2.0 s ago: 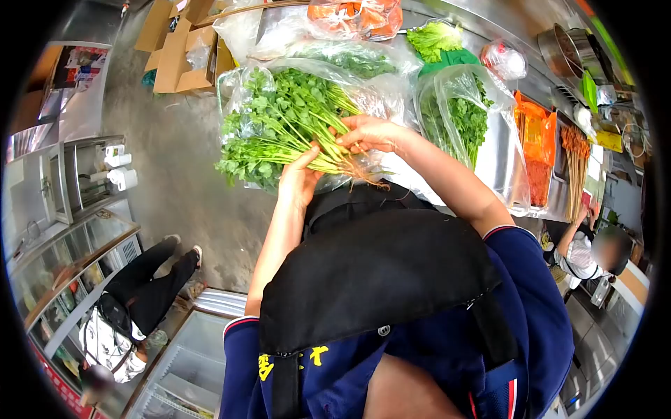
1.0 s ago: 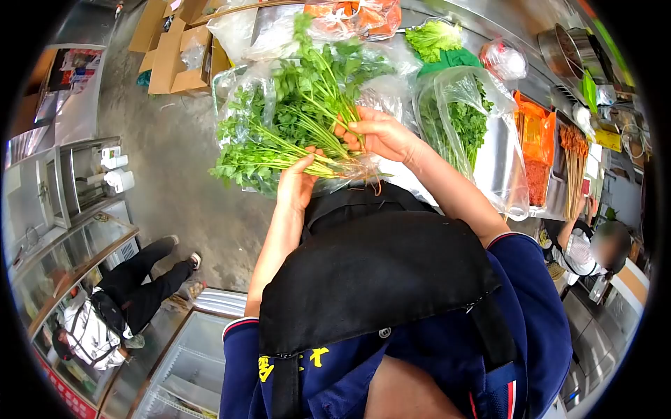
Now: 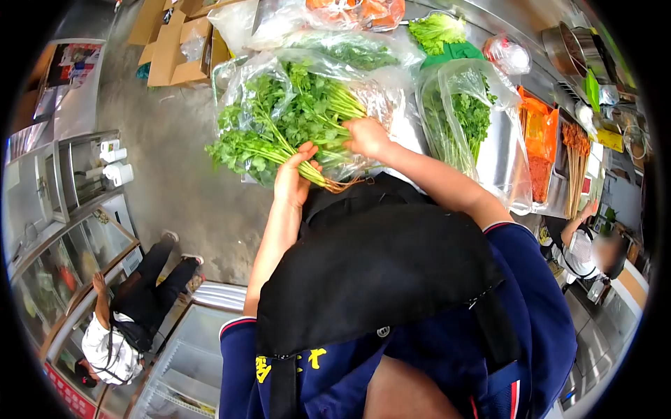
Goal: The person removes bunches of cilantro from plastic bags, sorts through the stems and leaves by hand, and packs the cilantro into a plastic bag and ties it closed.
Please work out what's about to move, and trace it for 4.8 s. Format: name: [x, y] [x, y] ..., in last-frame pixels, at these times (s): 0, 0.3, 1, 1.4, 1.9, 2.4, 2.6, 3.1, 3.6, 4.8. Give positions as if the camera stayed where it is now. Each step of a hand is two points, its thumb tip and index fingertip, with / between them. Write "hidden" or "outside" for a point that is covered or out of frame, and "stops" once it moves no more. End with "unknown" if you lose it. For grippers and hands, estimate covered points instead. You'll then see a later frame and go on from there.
small cilantro bunch with long roots: [270, 155] [268, 157] [266, 159] [257, 167] [269, 156] [255, 163] [258, 146] [249, 136] [252, 146] [229, 188]
few cilantro stalks: hidden [317, 95] [317, 114] [338, 109] [420, 47] [309, 75] [300, 74] hidden hidden hidden
left hand: [306, 153]/[311, 144] [302, 165]/[301, 156] [295, 163]/[290, 154] [281, 164]/[276, 158] [292, 151]/[296, 150] [281, 162]/[277, 159] [295, 146]/[294, 146] [279, 150]/[294, 137] [296, 157]/[299, 142] [248, 171]/[256, 161]
right hand: [343, 145]/[346, 130] [341, 109]/[344, 101] [340, 140]/[342, 134] [359, 127]/[356, 125] [456, 67]/[414, 64] [353, 108]/[328, 119] [344, 103]/[316, 114] [307, 154]/[300, 152] [311, 152]/[301, 137] [347, 109]/[344, 106]

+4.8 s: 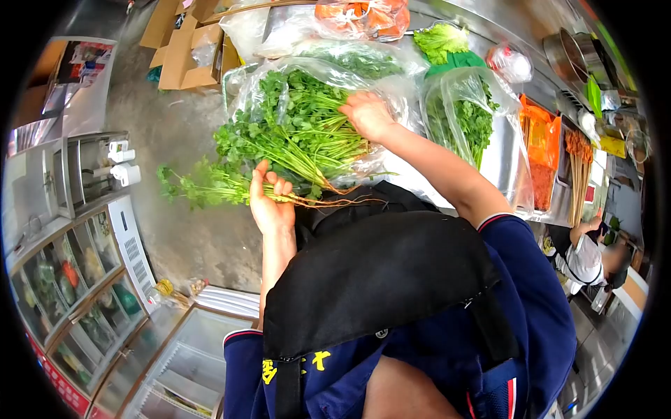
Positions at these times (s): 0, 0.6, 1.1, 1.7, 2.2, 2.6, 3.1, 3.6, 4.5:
small cilantro bunch with long roots: [236, 188] [258, 185] [262, 173] [235, 171] [222, 187] [231, 189] [232, 190] [238, 181] [237, 197]
long cilantro sprig: [312, 100] [310, 84] [297, 79] [233, 142] hidden hidden hidden hidden hidden
leafy handful of cilantro: hidden hidden hidden hidden [319, 98] [317, 95] [319, 97] [335, 86] [329, 78]
left hand: [255, 172]/[264, 162] [276, 174]/[285, 168] [281, 167]/[292, 162] [265, 166]/[277, 143] [231, 177]/[244, 179] [244, 177]/[254, 181] [249, 181]/[257, 184] [259, 170]/[266, 172] [258, 183]/[260, 186]
right hand: [352, 115]/[350, 113] [361, 74]/[357, 62] [354, 98]/[344, 102] [300, 169]/[289, 170] [365, 118]/[363, 105] [352, 115]/[351, 102] [357, 111]/[357, 110] [378, 118]/[364, 126] [352, 123]/[350, 107]

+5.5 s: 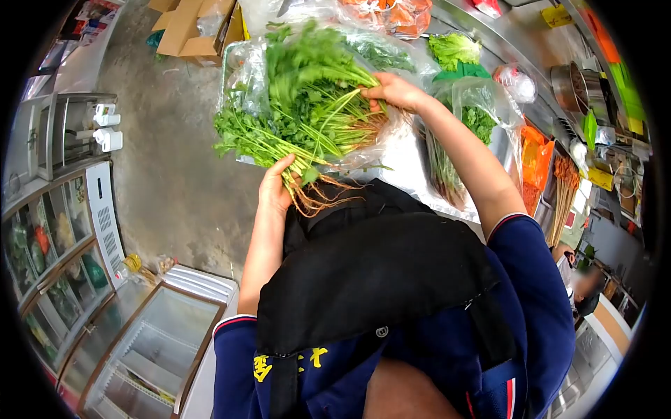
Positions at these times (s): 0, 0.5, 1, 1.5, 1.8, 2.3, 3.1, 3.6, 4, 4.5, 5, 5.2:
leafy handful of cilantro: [327, 65] [333, 81] [310, 58] [347, 36] [347, 38] [315, 14] [302, 86] [302, 123] [330, 71] [323, 93] [314, 111] hidden
left hand: [291, 154]/[291, 155] [295, 148]/[297, 150] [295, 148]/[296, 148] [296, 147]/[298, 147] [299, 145]/[304, 145] [293, 152]/[298, 154] [290, 158]/[295, 159] [284, 157]/[293, 156] [294, 154]/[299, 154] [308, 146]/[310, 148] [310, 152]/[310, 153] [309, 154]/[309, 153]
right hand: [362, 92]/[359, 91] [377, 101]/[380, 92] [341, 94]/[333, 83] [366, 66]/[356, 62] [367, 71]/[351, 69] [322, 15]/[279, 17] [354, 102]/[342, 88] [349, 105]/[336, 91] [357, 98]/[366, 91] [342, 136]/[349, 135] [336, 141]/[347, 134] [317, 141]/[332, 136]

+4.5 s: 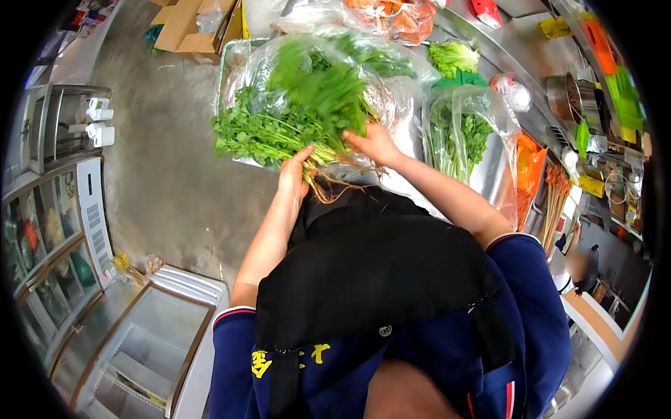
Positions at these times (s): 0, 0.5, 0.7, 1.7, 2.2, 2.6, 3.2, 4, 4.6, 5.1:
small cilantro bunch with long roots: [273, 141] [277, 144] [279, 145] [285, 141] [266, 148] [203, 179] [156, 216] [304, 118] [210, 182] [239, 177]
leafy handful of cilantro: [327, 94] [318, 111] hidden hidden hidden hidden hidden hidden hidden hidden
loose cilantro stalks: hidden hidden hidden hidden hidden hidden hidden [348, 80] [382, 13] [293, 105]
left hand: [310, 146]/[311, 149] [312, 152]/[311, 153] [311, 155]/[310, 154] [305, 145]/[309, 144] [280, 151]/[289, 148] [203, 195]/[209, 171] [166, 260]/[155, 212] [330, 116]/[335, 120] [230, 182]/[232, 174] [263, 164]/[260, 164]
right hand: [344, 138]/[351, 137] [339, 142]/[349, 136] [320, 142]/[334, 137] [362, 132]/[363, 128] [358, 135]/[360, 130] [357, 147]/[359, 140] [372, 116]/[377, 109] [391, 99]/[391, 94] [468, 80]/[443, 56] [327, 127]/[335, 84]

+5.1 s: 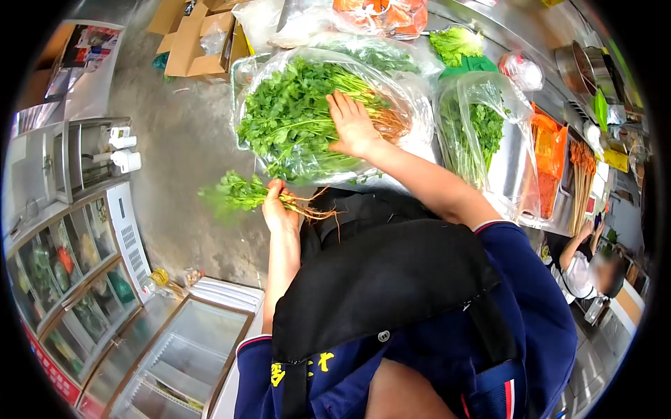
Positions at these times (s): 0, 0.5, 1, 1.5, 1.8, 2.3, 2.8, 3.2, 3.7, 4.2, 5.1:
small cilantro bunch with long roots: [257, 195] [234, 156] [143, 139] [142, 108] [102, 107] [90, 91] [141, 74] [125, 68] [132, 103] [132, 103] [144, 74]
large clear plastic bag of cilantro: [320, 117] [310, 111] [307, 94] [326, 95] [335, 79] [333, 80] [325, 107] [333, 117] [326, 123] [316, 119] [339, 107]
left hand: [278, 181]/[276, 180] [272, 151]/[265, 147] [180, 147]/[182, 147] [173, 144]/[186, 138] [145, 133]/[156, 120] [155, 156]/[151, 93] [146, 108]/[179, 68] [142, 92]/[169, 51] [145, 112]/[172, 69] [144, 109]/[171, 67] [157, 91]/[181, 58]
right hand: [335, 137]/[335, 94] [348, 103]/[364, 89] [346, 133]/[330, 124] [351, 131]/[347, 107] [406, 75]/[410, 59] [364, 97]/[359, 75] [350, 140]/[341, 128] [357, 147]/[343, 120] [364, 114]/[374, 103] [374, 107]/[373, 90] [358, 107]/[354, 94]

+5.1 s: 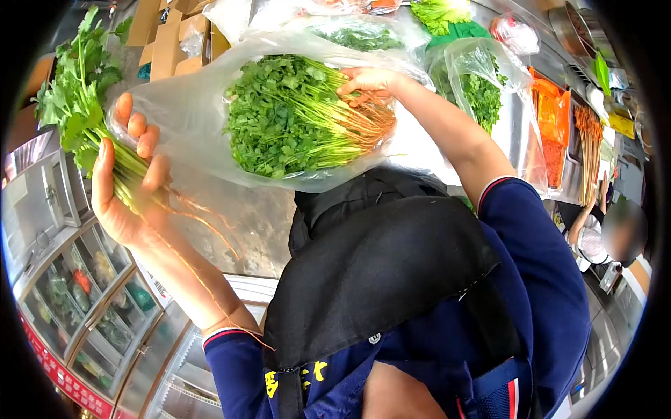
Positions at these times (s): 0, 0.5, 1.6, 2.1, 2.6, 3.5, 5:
small cilantro bunch with long roots: [94, 128] [85, 151] [106, 147] [138, 136] [246, 126] [196, 143] [152, 173]
large clear plastic bag of cilantro: [288, 113] [277, 118] [277, 133] [287, 145] [312, 128] [302, 136] [285, 145]
left hand: [108, 143]/[127, 97] [95, 168]/[112, 120] [120, 167]/[137, 125] [160, 149]/[176, 123] [273, 132]/[275, 127] [214, 144]/[209, 121] [161, 180]/[161, 151]
right hand: [339, 92]/[335, 78] [339, 108]/[344, 77] [338, 133]/[312, 106] [346, 171]/[312, 164] [352, 69]/[350, 62] [335, 117]/[335, 106] [341, 129]/[337, 121]

